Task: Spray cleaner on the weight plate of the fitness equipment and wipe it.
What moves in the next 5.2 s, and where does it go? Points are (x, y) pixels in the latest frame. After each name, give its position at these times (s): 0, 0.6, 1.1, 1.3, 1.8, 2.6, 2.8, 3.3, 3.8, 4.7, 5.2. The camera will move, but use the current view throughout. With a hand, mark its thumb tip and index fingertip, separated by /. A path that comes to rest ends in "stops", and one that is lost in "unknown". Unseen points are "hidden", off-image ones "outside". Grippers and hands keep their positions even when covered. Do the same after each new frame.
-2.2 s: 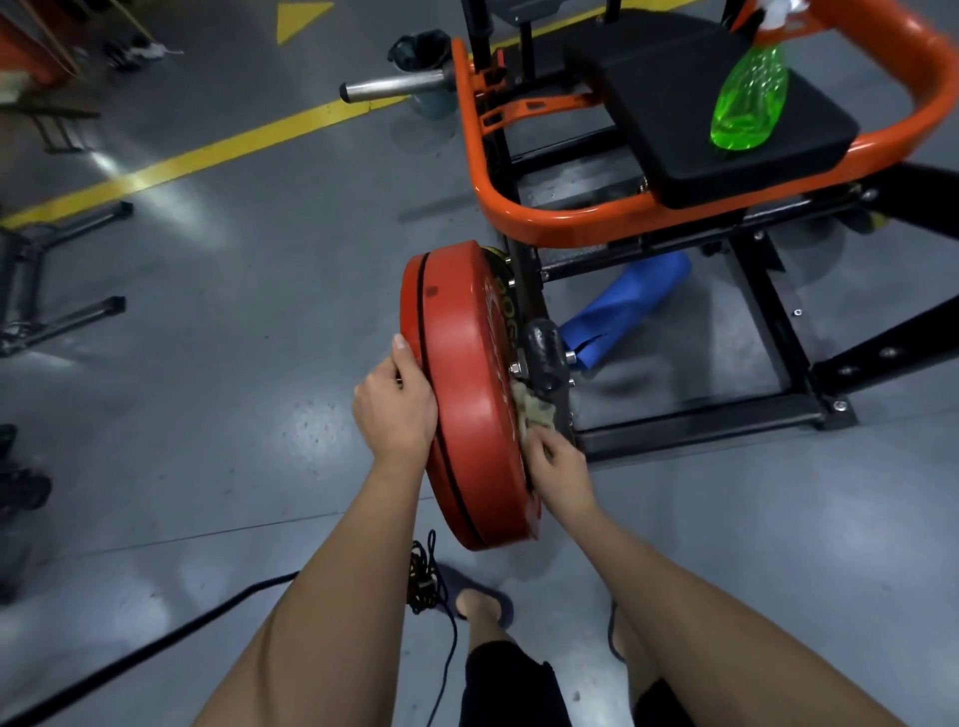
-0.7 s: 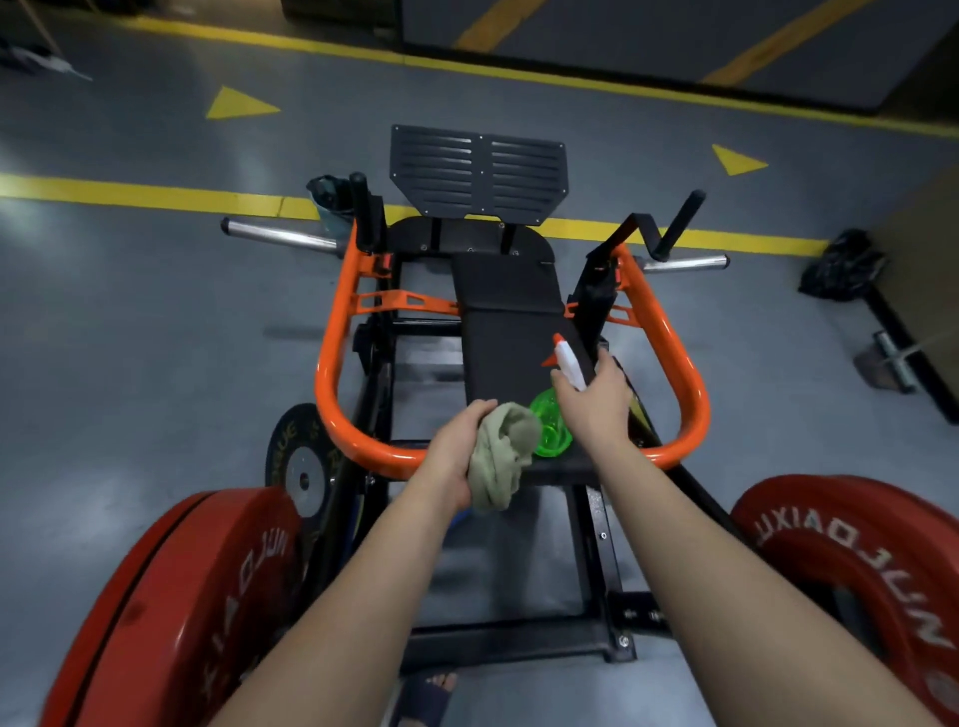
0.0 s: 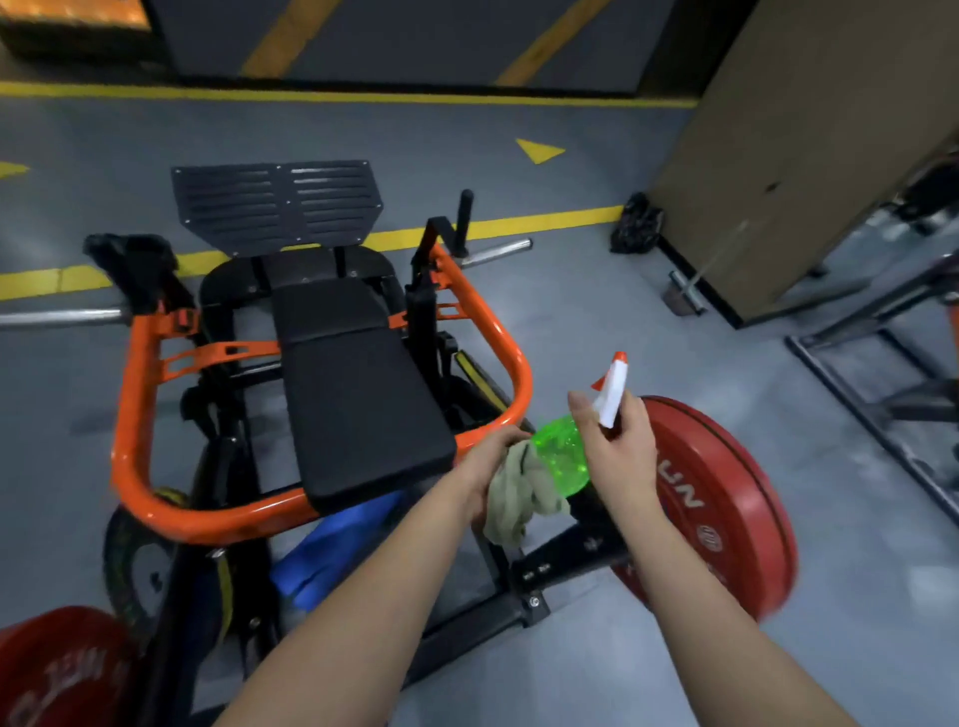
green spray bottle: (572, 442) (795, 641) outside outside (763, 667) (415, 424) (398, 424) (414, 427) stops
pale green cloth: (520, 495) (688, 521) (744, 597) (774, 598) (679, 505) (329, 425) (313, 428) (426, 384) (767, 424) (648, 397) (695, 421)
left hand: (532, 440)/(535, 455) (685, 464)/(703, 495) (745, 539)/(765, 576) (774, 537)/(795, 573) (672, 453)/(694, 476) (300, 395)/(337, 401) (284, 401)/(319, 404) (401, 351)/(429, 357) (663, 367)/(684, 381) (650, 478)/(653, 492) (649, 478)/(641, 485)
right hand: (574, 395)/(587, 402) (825, 542)/(795, 571) (870, 639)/(842, 640) (874, 694)/(846, 681) (776, 592)/(786, 592) (404, 387)/(412, 399) (387, 398)/(402, 396) (454, 376)/(466, 344) (762, 445)/(777, 410) (645, 391)/(633, 390) (705, 430)/(692, 411)

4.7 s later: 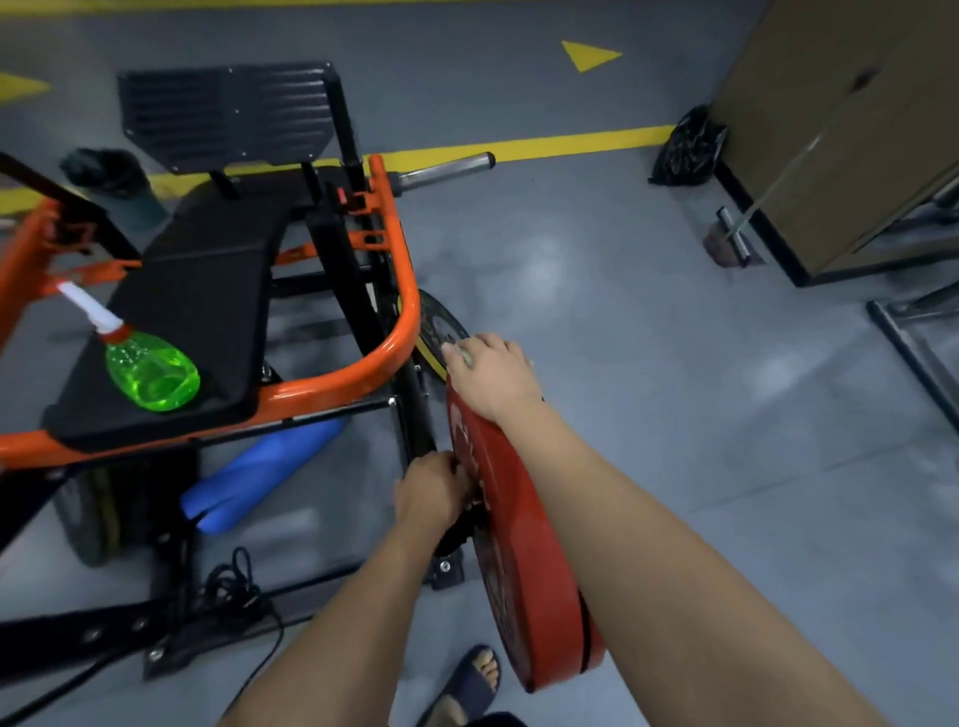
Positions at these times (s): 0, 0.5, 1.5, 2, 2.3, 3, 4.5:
pale green cloth: (468, 358) (494, 397) (492, 389) (507, 426) (490, 387) (534, 492) (485, 375)
left hand: (459, 465)/(458, 484) (461, 465)/(454, 471) (462, 459)/(461, 460) (457, 454)/(460, 454) (457, 459)/(455, 464) (457, 465)/(452, 468) (455, 460)/(448, 475)
right hand: (449, 349)/(461, 346) (490, 412)/(508, 383) (487, 397)/(513, 368) (495, 451)/(529, 409) (477, 403)/(507, 375) (506, 517)/(566, 460) (463, 404)/(510, 337)

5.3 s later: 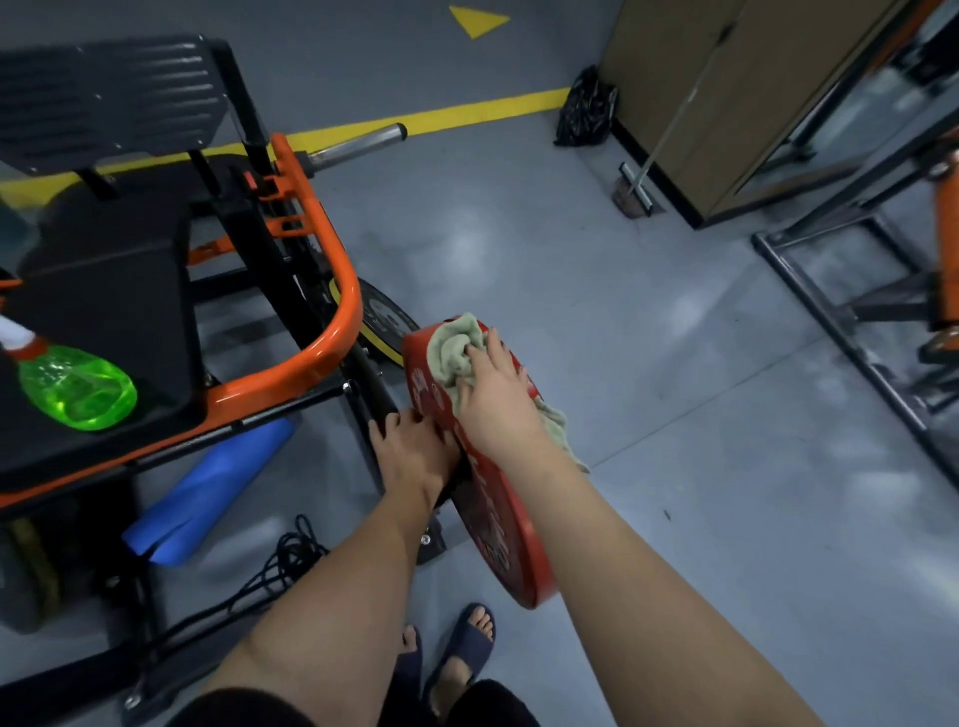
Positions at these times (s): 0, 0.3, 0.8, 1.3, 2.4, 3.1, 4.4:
pale green cloth: (462, 355) (523, 427) (565, 479) (549, 458) (546, 471) (489, 398) (548, 502)
left hand: (445, 433)/(433, 435) (456, 488)/(439, 428) (447, 515)/(432, 422) (437, 517)/(433, 423) (438, 509)/(426, 422) (451, 512)/(426, 415) (437, 513)/(424, 419)
right hand: (465, 381)/(472, 346) (511, 473)/(528, 446) (565, 483)/(582, 489) (520, 466)/(568, 432) (484, 506)/(547, 431) (450, 413)/(469, 347) (477, 553)/(571, 453)

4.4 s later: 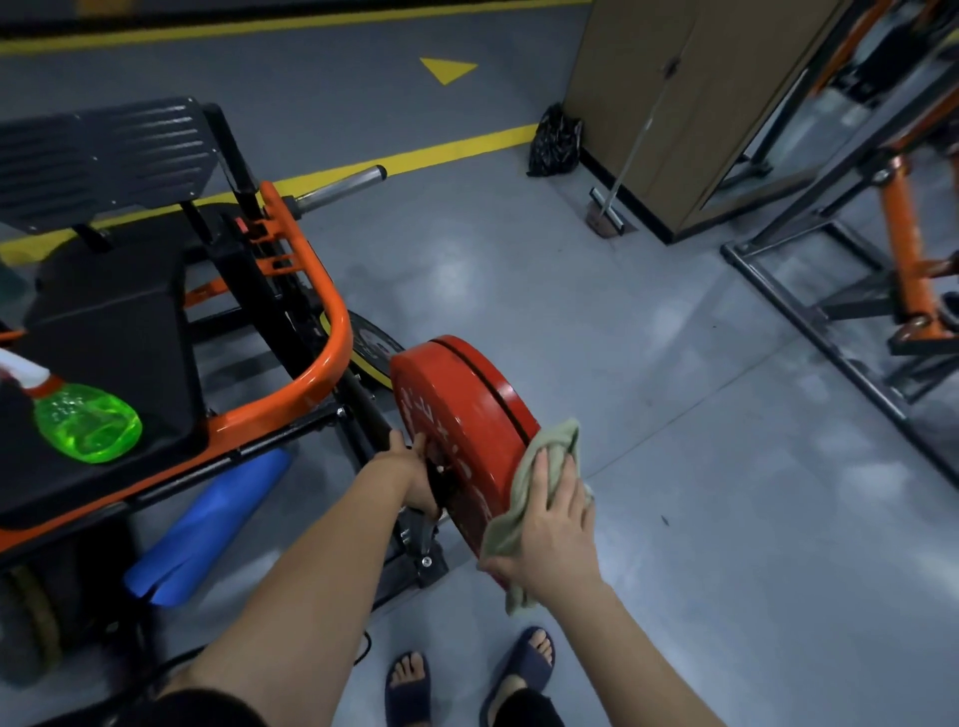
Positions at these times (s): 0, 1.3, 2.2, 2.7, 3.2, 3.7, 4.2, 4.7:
pale green cloth: (532, 495) (499, 419) (510, 429) (471, 406) (471, 397) (465, 399) (492, 445) (522, 503)
right hand: (470, 548)/(550, 447) (450, 444)/(505, 374) (458, 460)/(498, 388) (427, 405)/(460, 354) (437, 399)/(465, 364) (449, 382)/(459, 368) (486, 419)/(486, 394) (517, 526)/(513, 492)

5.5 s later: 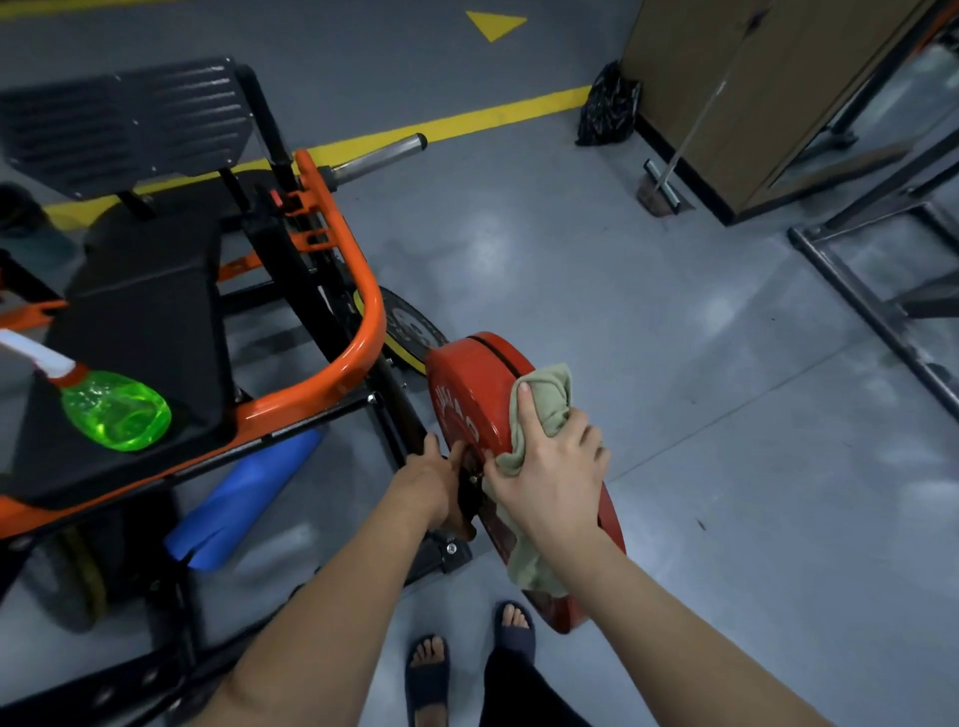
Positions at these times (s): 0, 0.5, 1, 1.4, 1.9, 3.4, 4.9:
green spray bottle: (105, 403) (105, 403) (105, 403) (105, 403) (90, 428) outside (100, 422)
pale green cloth: (538, 432) (379, 387) (213, 483) outside outside (393, 593) outside
left hand: (479, 535)/(465, 441) (472, 516)/(458, 469) (278, 513)/(277, 484) outside outside (446, 619)/(422, 582) outside
right hand: (493, 456)/(533, 389) (382, 391)/(383, 383) (200, 400)/(175, 487) (30, 430)/(121, 369) (21, 393)/(76, 346) outside (1, 390)/(27, 380)

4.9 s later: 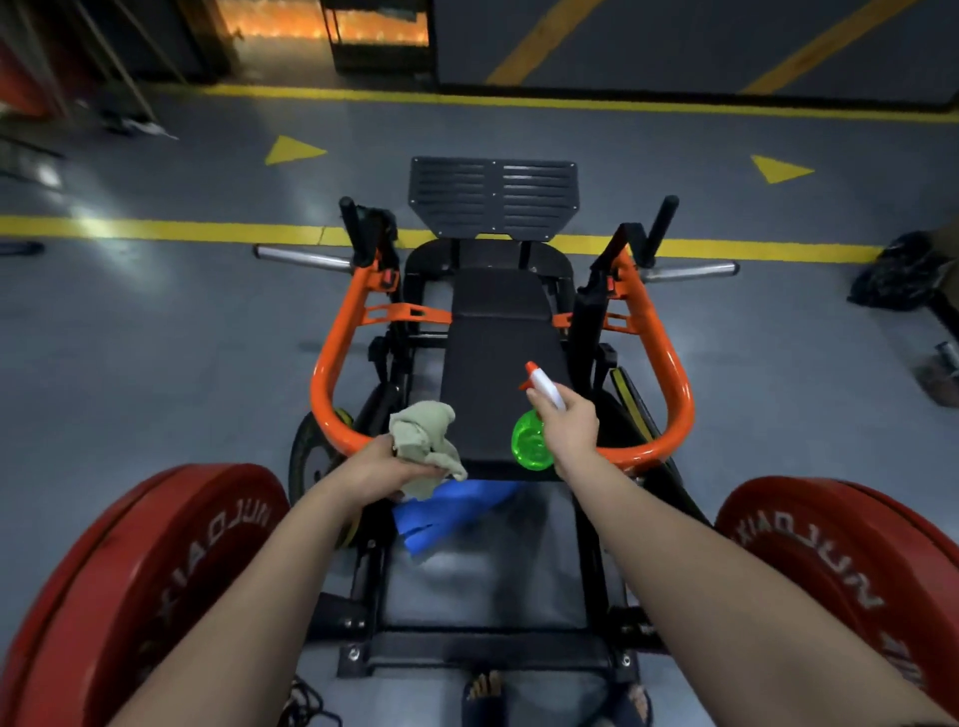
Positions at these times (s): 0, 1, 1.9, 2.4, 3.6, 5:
pale green cloth: (426, 441) (850, 509) (836, 473) outside outside (951, 579)
left hand: (450, 475)/(445, 458) (825, 569)/(831, 535) (837, 680)/(802, 606) (822, 674)/(794, 583) (809, 655)/(785, 576) (826, 680)/(788, 579)
right hand: (529, 391)/(534, 388) (846, 526)/(846, 516) (835, 480)/(838, 482) outside/(958, 573) outside (889, 568)/outside

